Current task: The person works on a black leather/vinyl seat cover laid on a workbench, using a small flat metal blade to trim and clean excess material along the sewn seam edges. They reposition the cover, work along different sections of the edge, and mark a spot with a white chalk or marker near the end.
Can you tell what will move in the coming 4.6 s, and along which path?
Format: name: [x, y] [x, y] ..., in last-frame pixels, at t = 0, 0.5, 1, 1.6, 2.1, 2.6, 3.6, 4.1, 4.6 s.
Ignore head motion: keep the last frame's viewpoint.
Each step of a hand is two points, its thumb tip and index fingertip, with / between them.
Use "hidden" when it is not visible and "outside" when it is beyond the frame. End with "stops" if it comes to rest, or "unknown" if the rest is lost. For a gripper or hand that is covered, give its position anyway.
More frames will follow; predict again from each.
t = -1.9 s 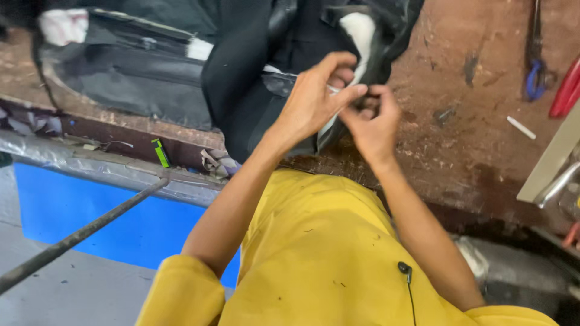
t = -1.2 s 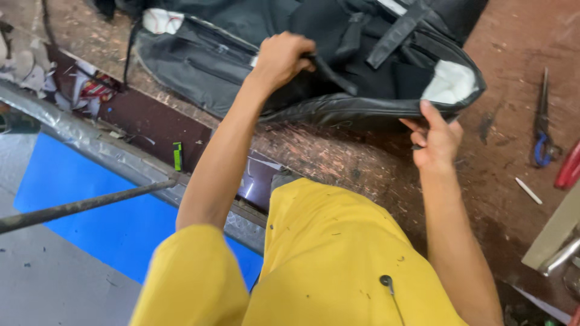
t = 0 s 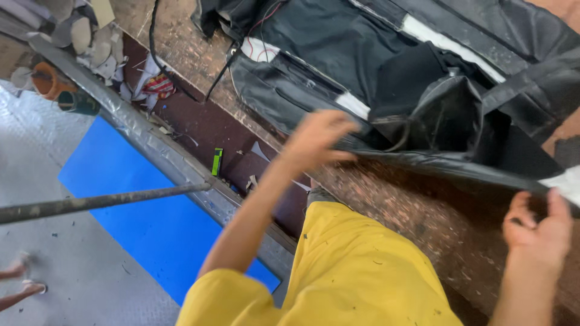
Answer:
black leather seat cover: [417, 77] [401, 61] [399, 57] [398, 79] [402, 84] stops
left hand: [346, 156]/[353, 126] [296, 54]/[297, 43] [321, 46]/[320, 47] [303, 85]/[311, 68] [303, 94]/[310, 77] stops
right hand: [559, 190]/[549, 192] [552, 94]/[540, 100] [512, 153]/[505, 157] [474, 211]/[472, 216] [458, 202]/[457, 207] [456, 198]/[456, 203] stops

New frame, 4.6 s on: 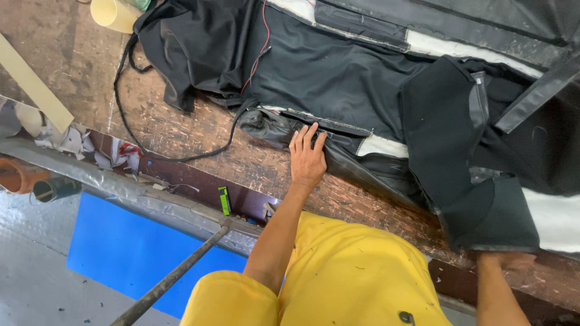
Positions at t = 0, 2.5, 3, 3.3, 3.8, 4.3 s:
black leather seat cover: [421, 109] [382, 101] [357, 101] [351, 106] [408, 109] [417, 117]
left hand: [319, 149]/[323, 131] [281, 132]/[267, 118] [258, 125]/[243, 108] [263, 127]/[250, 118] [280, 131]/[264, 132] [291, 138]/[274, 136]

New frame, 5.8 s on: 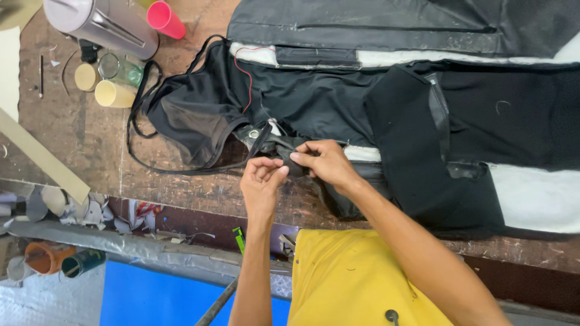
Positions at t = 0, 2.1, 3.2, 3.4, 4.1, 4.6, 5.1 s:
black leather seat cover: [385, 109] [384, 110] [375, 108] stops
white marking pencil: hidden [574, 130] [306, 158] [306, 158] [307, 159] [305, 159] [324, 157]
left hand: [285, 167]/[273, 159] [292, 157]/[291, 146] [292, 165]/[290, 149] stops
right hand: [293, 157]/[294, 160] [513, 158]/[518, 150] [297, 152]/[302, 156] [298, 153]/[304, 156] [297, 154]/[302, 157] [297, 155]/[303, 157] [316, 154]/[321, 156]

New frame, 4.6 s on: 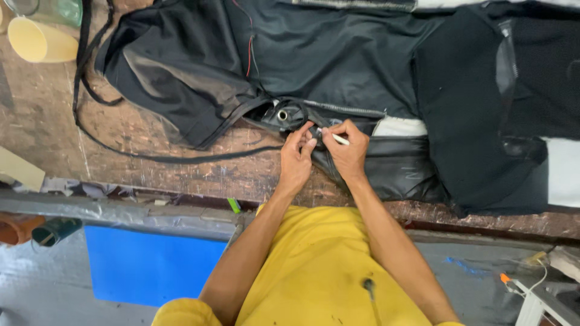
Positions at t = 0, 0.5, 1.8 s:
black leather seat cover: [428, 71] [430, 71] [524, 91]
white marking pencil: [335, 137] [361, 136] outside
left hand: [315, 141]/[312, 123] [314, 141]/[311, 122] [517, 228]/[528, 218]
right hand: [325, 131]/[332, 134] [351, 132]/[358, 134] outside

